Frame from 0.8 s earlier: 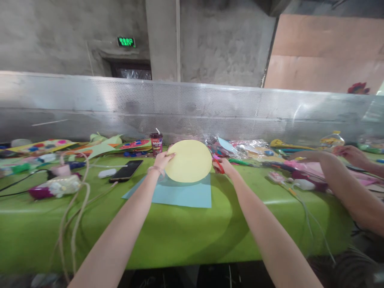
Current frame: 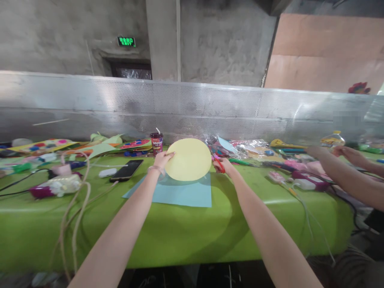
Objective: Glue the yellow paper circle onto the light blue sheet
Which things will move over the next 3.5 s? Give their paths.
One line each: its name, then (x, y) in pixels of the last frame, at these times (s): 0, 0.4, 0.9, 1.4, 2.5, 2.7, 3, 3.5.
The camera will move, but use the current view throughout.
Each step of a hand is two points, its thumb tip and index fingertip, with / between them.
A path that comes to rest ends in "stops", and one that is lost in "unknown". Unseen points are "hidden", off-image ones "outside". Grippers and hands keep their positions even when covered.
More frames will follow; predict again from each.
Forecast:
yellow paper circle: (188, 160) (188, 158) (189, 158) (189, 158) hidden hidden (186, 179) (179, 186)
red-handled scissors: (217, 164) (217, 164) (217, 164) (217, 164) (236, 175) stops
right hand: (211, 162)/(211, 164) (210, 162)/(209, 165) (210, 162)/(209, 165) (210, 163)/(209, 165) (232, 163)/(233, 164) (230, 165)/(227, 167) (211, 172)/(210, 168) (197, 182)/(196, 173)

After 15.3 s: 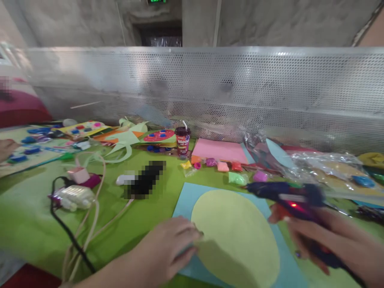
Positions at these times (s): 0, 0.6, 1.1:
left hand: (196, 257)/(204, 250) (181, 243)/(190, 222) (184, 245)/(196, 221)

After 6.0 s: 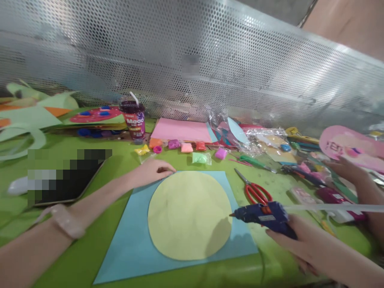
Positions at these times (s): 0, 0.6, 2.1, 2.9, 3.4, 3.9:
blue hot glue gun: (265, 215) (236, 180) (203, 168) (180, 178) (185, 202) (214, 229)
left hand: (173, 172)/(175, 174) (173, 174)/(175, 175) (167, 162)/(165, 165) (166, 178)/(164, 173) stops
right hand: (266, 228)/(273, 235) (240, 187)/(242, 194) (205, 185)/(202, 184) (181, 189)/(189, 191) (195, 218)/(194, 215) (228, 243)/(224, 246)

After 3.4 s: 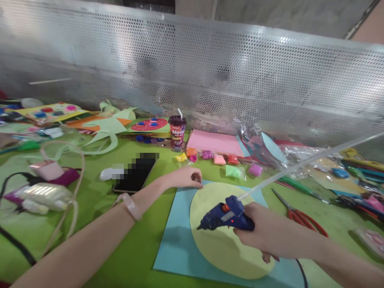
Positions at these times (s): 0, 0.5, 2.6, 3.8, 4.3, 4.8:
blue hot glue gun: (227, 216) (259, 254) (280, 210) (251, 210) (264, 229) (283, 251)
right hand: (240, 235)/(237, 233) (277, 276)/(273, 278) (282, 223)/(288, 227) (256, 222)/(262, 229) (282, 245)/(281, 252) (286, 267)/(287, 267)

